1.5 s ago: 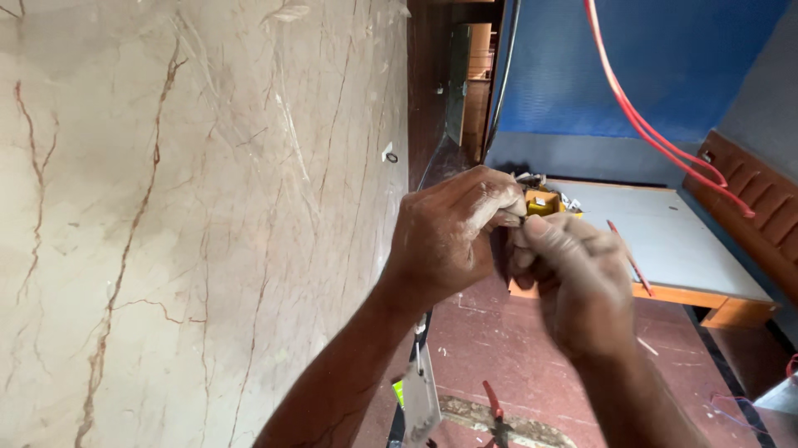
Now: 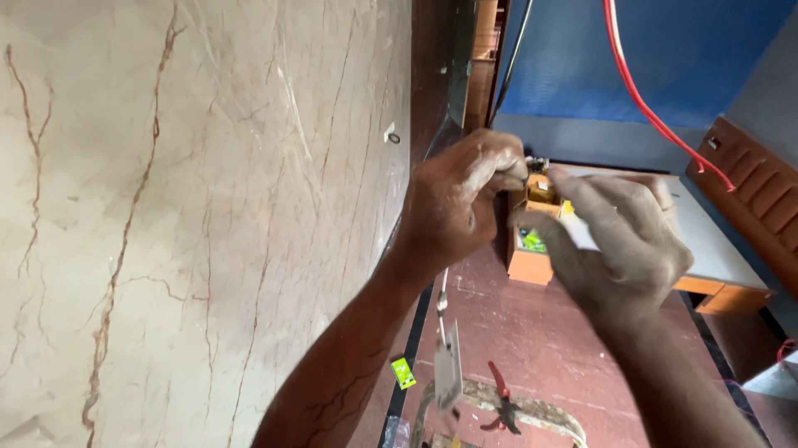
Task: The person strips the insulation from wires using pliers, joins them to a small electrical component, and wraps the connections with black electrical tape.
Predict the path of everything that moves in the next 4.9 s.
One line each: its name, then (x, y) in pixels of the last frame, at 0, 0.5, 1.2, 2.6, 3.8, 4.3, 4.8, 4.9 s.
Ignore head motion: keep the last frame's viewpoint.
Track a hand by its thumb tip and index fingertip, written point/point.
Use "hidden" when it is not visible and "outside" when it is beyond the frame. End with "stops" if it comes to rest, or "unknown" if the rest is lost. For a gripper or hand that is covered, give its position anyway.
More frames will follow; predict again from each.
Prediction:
small grey LED driver with leads: hidden hidden (496, 314) (485, 330) (445, 273) (465, 248) (453, 254) (454, 256)
flat white LED light panel: (448, 367) (437, 361) (479, 424) (441, 422) (445, 342) (498, 316) (464, 339) (456, 339)
pair of black wires: (510, 68) (528, 67) (550, 98) (552, 101) hidden hidden (458, 97) (462, 93)
left hand: (493, 178)/(518, 156) (517, 172)/(526, 158) (512, 223)/(514, 213) (505, 241)/(509, 228) (445, 191)/(439, 215) (452, 178)/(447, 197) (454, 175)/(454, 166) (462, 181)/(463, 173)
right hand: (523, 205)/(564, 176) (546, 204)/(539, 228) (524, 210)/(543, 174) (523, 199)/(503, 225) outside unknown

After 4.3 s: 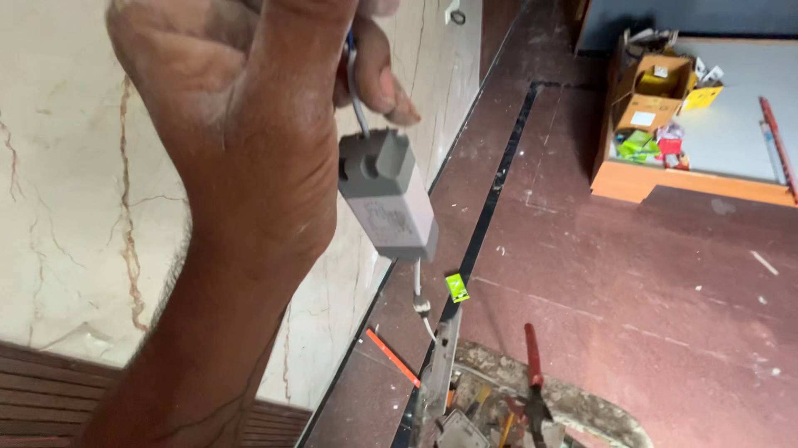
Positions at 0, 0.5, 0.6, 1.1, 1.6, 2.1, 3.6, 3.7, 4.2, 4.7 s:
black electrical tape roll: hidden hidden hidden (480, 179) (492, 145) (520, 149) (539, 303) (545, 305) (532, 185) (573, 110)
small grey LED driver with leads: (389, 199) (375, 208) (378, 213) (362, 287) (351, 307) hidden (349, 294) (286, 257) (350, 357) (356, 294)
flat white LED light panel: (439, 367) (374, 389) (362, 384) outside outside outside outside outside outside outside
left hand: (318, 8)/(350, 72) (350, 6)/outside (375, 23)/(411, 9) (396, 98)/(443, 97) (439, 160)/(451, 96) (448, 177)/(429, 96) outside/(370, 70) outside/(308, 70) (452, 163)/(438, 166) (324, 111)/(336, 20)

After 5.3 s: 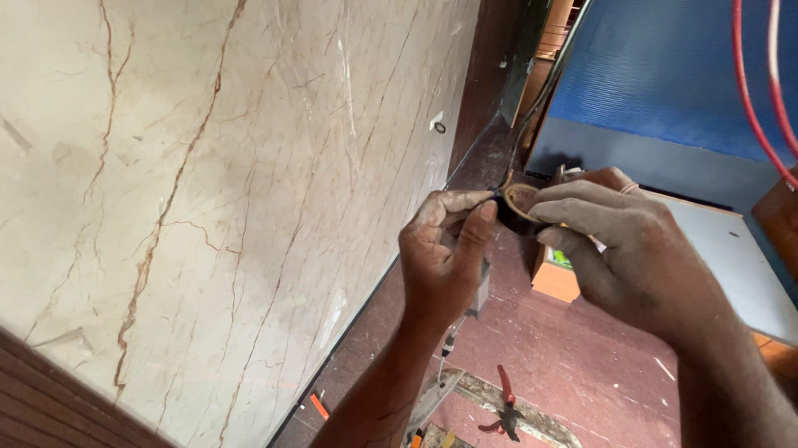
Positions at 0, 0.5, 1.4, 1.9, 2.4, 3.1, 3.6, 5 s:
black electrical tape roll: (520, 208) (509, 191) (519, 172) (575, 233) (551, 167) (562, 217) (542, 163) (517, 158)
small grey LED driver with leads: (480, 289) (501, 283) hidden hidden (509, 274) (518, 262) (524, 253) hidden
flat white LED light panel: (433, 401) (455, 385) (450, 362) (467, 366) (467, 370) (458, 343) (491, 342) (485, 360)
pair of black wires: (546, 87) (595, 80) (594, 77) (622, 90) (636, 94) (607, 86) (632, 88) (613, 64)
left hand: (491, 211)/(491, 205) (514, 229)/(513, 220) (519, 211)/(500, 239) (535, 213)/(532, 201) (541, 201)/(533, 220) (535, 200)/(530, 185) (539, 198)/(538, 212) (544, 187)/(530, 196)
right hand: (544, 234)/(532, 212) (535, 232)/(528, 203) (553, 236)/(561, 215) (552, 264)/(585, 249) (568, 213)/(577, 180) (548, 259)/(551, 230) (579, 192)/(588, 154) (560, 182)/(610, 152)

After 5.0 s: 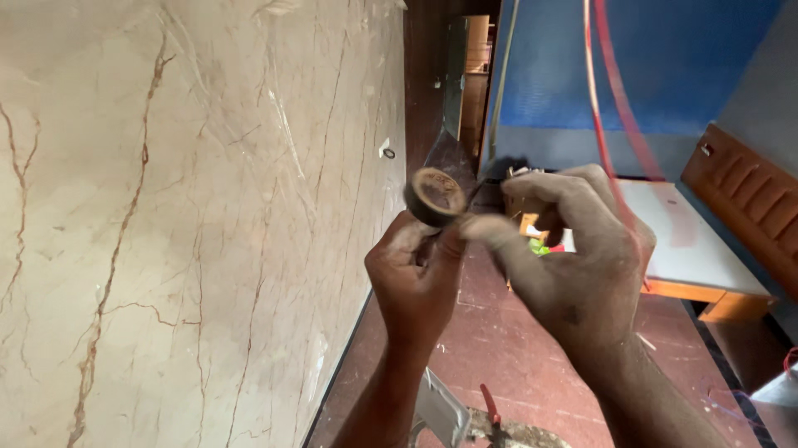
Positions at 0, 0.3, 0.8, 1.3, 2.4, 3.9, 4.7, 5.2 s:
black electrical tape roll: (435, 197) (453, 185) (399, 193) (414, 200) (442, 200) (482, 192) (500, 237) (513, 227)
small grey LED driver with leads: hidden (447, 296) (419, 282) (420, 290) (420, 270) (407, 249) (442, 286) (452, 282)
flat white LED light panel: (441, 408) (448, 427) (399, 373) (422, 411) hidden (444, 442) (409, 389) (458, 422)
pair of black wires: (499, 100) (513, 106) (464, 119) (478, 128) (517, 113) (521, 111) (534, 116) (519, 111)
left hand: (465, 221)/(457, 230) (459, 217)/(463, 232) (432, 217)/(434, 210) (440, 229)/(444, 216) (471, 236)/(455, 237) (458, 217)/(457, 208) (465, 219)/(474, 206) (467, 212)/(472, 201)
right hand: (474, 218)/(513, 182) (476, 216)/(479, 189) (465, 260)/(494, 165) (452, 231)/(447, 184) (478, 238)/(492, 205) (495, 226)/(514, 201) (485, 262)/(479, 199) (500, 245)/(501, 217)

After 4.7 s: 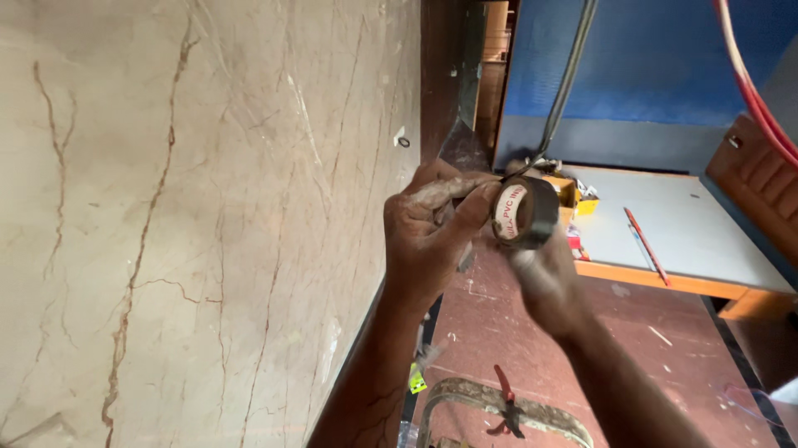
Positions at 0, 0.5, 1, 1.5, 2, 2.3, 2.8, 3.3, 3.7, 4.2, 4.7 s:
black electrical tape roll: (524, 212) (536, 203) (495, 148) (516, 175) (509, 169) (499, 167) (562, 205) (644, 254) (725, 261) (772, 240) (685, 219)
small grey LED driver with leads: (465, 258) (473, 257) (457, 217) (477, 255) hidden hidden hidden hidden hidden hidden hidden
flat white LED light panel: (430, 355) (477, 388) (479, 390) (481, 391) (440, 317) (444, 323) (452, 334) (429, 332) (440, 360) (447, 372) (452, 381)
pair of black wires: (564, 87) (548, 85) (552, 84) (551, 92) (534, 88) (518, 81) (470, 54) (486, 58) (455, 78) (472, 97) (484, 105)
pair of red wires: (748, 93) (748, 93) (748, 93) (748, 93) (748, 93) (748, 93) (748, 93) (748, 93) (748, 93) (748, 93) (659, 106)
left hand: (490, 192)/(498, 180) (491, 186)/(496, 177) (503, 203)/(500, 191) (489, 179)/(489, 208) (485, 158)/(482, 150) (476, 148)/(481, 151) (454, 112)/(455, 117) (454, 156)/(447, 138) (429, 192)/(422, 166) (454, 209)/(452, 202) (472, 211)/(470, 203)
right hand: (509, 233)/(502, 176) (523, 219)/(524, 194) (479, 180)/(545, 154) (503, 208)/(486, 143) (492, 183)/(524, 184) (481, 173)/(520, 182) (540, 255)/(525, 245) (592, 232)/(620, 206) (633, 216)/(710, 198) (677, 194)/(715, 176) (627, 185)/(652, 172)

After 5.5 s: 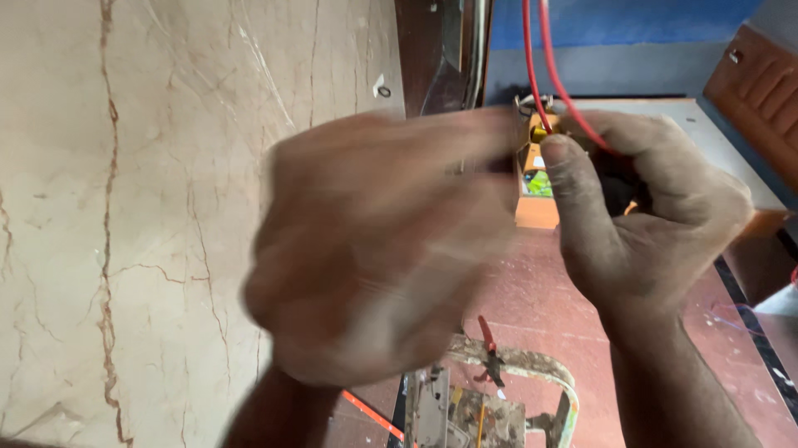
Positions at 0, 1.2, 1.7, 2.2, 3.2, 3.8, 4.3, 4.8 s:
black electrical tape roll: (620, 189) (518, 359) hidden hidden (512, 363) stops
red-handled pliers: (491, 360) (491, 360) (491, 360) (490, 343) (552, 221) (547, 141) (570, 96) (587, 83)
pair of red wires: (544, 75) hidden hidden (552, 59) outside outside outside outside
right hand: (564, 135)/(596, 110) (497, 380)/(499, 335) (481, 385)/(465, 346) (502, 330)/(475, 303) (574, 174)/(538, 180) (517, 156)/(496, 151) (529, 121)/(518, 148) (549, 105)/(550, 96)

